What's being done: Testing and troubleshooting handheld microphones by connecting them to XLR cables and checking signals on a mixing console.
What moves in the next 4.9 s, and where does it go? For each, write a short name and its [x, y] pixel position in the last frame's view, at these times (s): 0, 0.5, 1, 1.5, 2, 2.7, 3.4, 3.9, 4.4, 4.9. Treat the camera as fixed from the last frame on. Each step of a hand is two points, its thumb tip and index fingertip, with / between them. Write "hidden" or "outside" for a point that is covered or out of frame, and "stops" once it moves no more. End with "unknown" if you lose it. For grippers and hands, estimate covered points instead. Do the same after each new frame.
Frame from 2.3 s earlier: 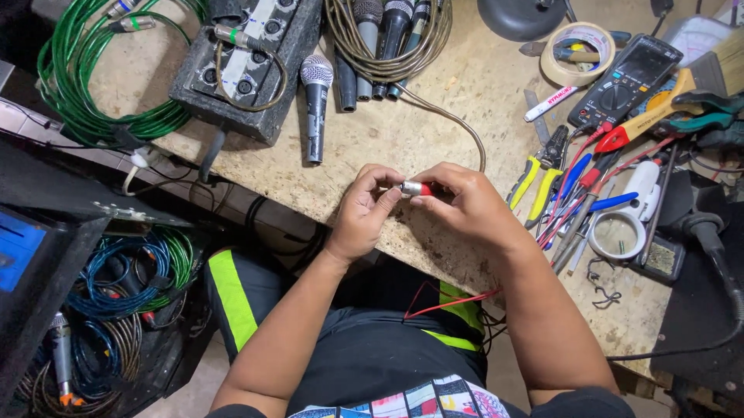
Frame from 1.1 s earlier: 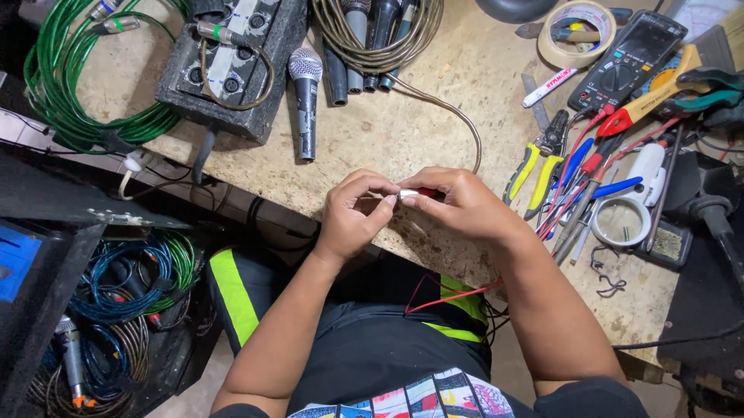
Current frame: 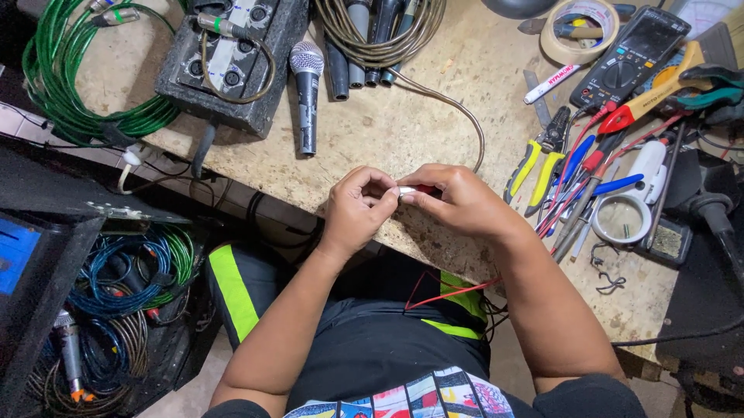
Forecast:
bronze XLR cable with red and silver connector: [412, 193] [408, 180] [407, 165] [405, 172] [405, 171] [401, 166] [410, 169] [400, 157] [480, 225] [445, 170]
left hand: [395, 192]/[392, 186] [405, 184]/[404, 164] [400, 166]/[396, 148] [395, 172]/[375, 170] [396, 167]/[377, 167] [381, 158]/[361, 156] [399, 169]/[397, 151] [401, 160]/[381, 141] [472, 236]/[485, 233] [438, 178]/[432, 155]
right hand: [399, 197]/[396, 185] [411, 194]/[410, 166] [414, 175]/[410, 153] [402, 189]/[398, 161] [398, 182]/[398, 170] [398, 174]/[400, 159] [441, 177]/[447, 140] [617, 215]/[623, 205] [555, 215]/[575, 215] [527, 221]/[549, 203]

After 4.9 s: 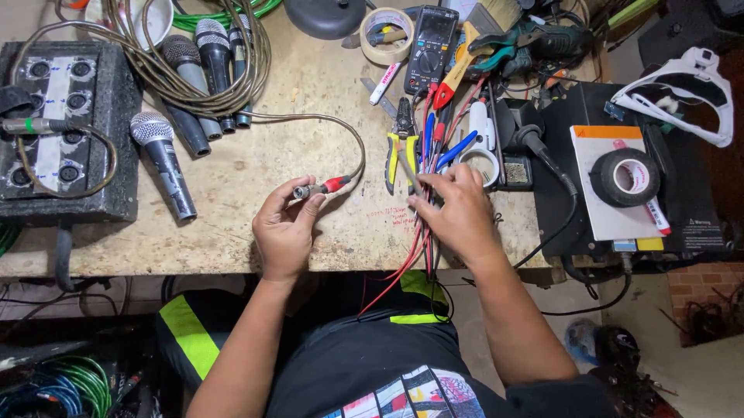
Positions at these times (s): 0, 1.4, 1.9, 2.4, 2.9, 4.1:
bronze XLR cable with red and silver connector: [323, 187] [326, 197] [332, 201] [333, 200] [321, 200] [304, 191]
long screwdriver with black and red handle: hidden [520, 141] [398, 238] [377, 258] [387, 228] [336, 106]
left hand: [320, 195]/[306, 178] [332, 203]/[319, 188] [333, 206]/[329, 194] [337, 204]/[333, 194] [333, 202]/[322, 189] [294, 193]/[284, 177]
right hand: [411, 202]/[421, 181] [444, 151]/[441, 154] [330, 219]/[337, 215] [327, 226]/[329, 227] [319, 216]/[315, 213] [312, 200]/[307, 186]

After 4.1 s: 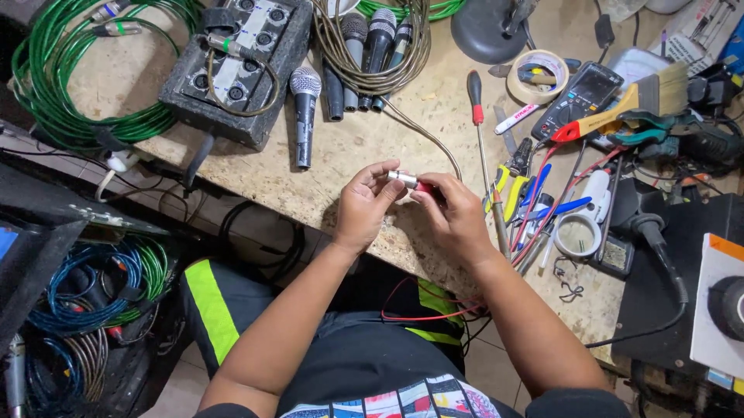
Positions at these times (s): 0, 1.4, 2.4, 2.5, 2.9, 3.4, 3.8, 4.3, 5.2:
left hand: [401, 181]/[397, 163] [402, 190]/[393, 189] [403, 188]/[383, 168] [404, 188]/[398, 177] [395, 179]/[398, 173] [392, 177]/[398, 171] [390, 174]/[396, 170] [392, 172]/[398, 164] [390, 171]/[399, 165]

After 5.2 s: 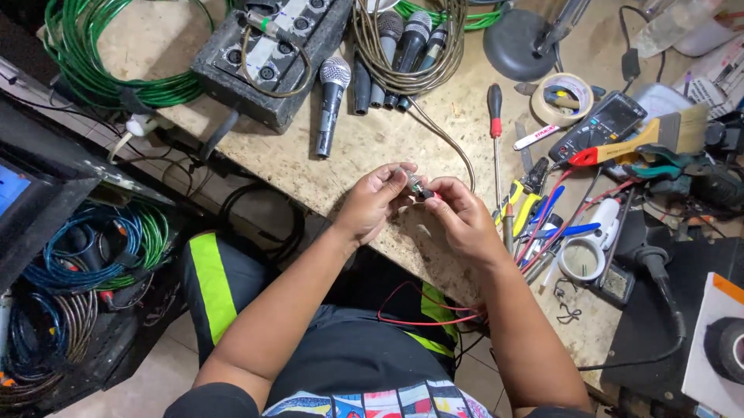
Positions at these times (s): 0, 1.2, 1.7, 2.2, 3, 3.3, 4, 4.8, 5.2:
bronze XLR cable with red and silver connector: [420, 189] [423, 180] [439, 200] [418, 188] [426, 199] [422, 208] [401, 193] [403, 215] [404, 214]
long screwdriver with black and red handle: [495, 134] [495, 134] [495, 134] [589, 108] [527, 293] [516, 298] [544, 96] [478, 138] [478, 138]
left hand: [408, 171]/[417, 166] [397, 168]/[401, 150] [449, 207]/[444, 180] [423, 189]/[424, 166] [431, 204]/[433, 188] [427, 205]/[429, 198] [378, 185]/[379, 179] [383, 207]/[376, 194] [400, 215]/[393, 203]
right hand: [427, 203]/[424, 190] [498, 239]/[515, 228] [501, 214]/[511, 207] [506, 180]/[504, 185] [426, 208]/[433, 213] [422, 215]/[426, 221] [493, 176]/[499, 183] [413, 229]/[413, 211] [411, 224]/[410, 208]

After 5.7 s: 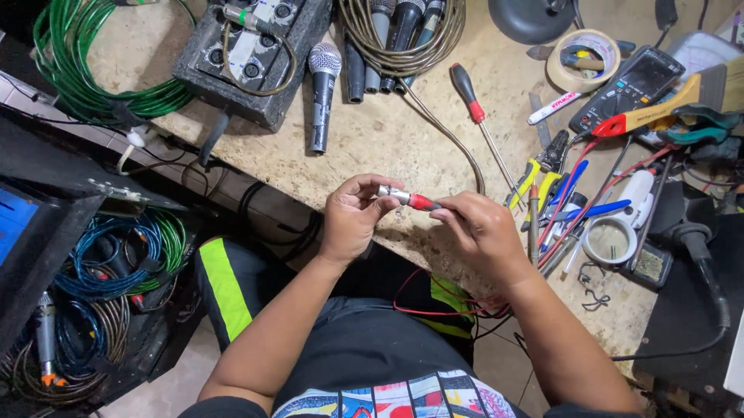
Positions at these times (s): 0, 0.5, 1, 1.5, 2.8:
bronze XLR cable with red and silver connector: [409, 200] [415, 203] [446, 241] [438, 191] [459, 103]
long screwdriver with black and red handle: [479, 118] [479, 118] [479, 118] [479, 118] [572, 205]
left hand: [400, 199]/[390, 180] [431, 216]/[417, 187] [443, 266]/[457, 257] [451, 197]/[451, 190] [472, 48]/[468, 87]
right hand: [435, 212]/[435, 204] [429, 209]/[422, 200] [455, 226]/[461, 205] [457, 179]/[471, 134] [492, 139]/[499, 155]

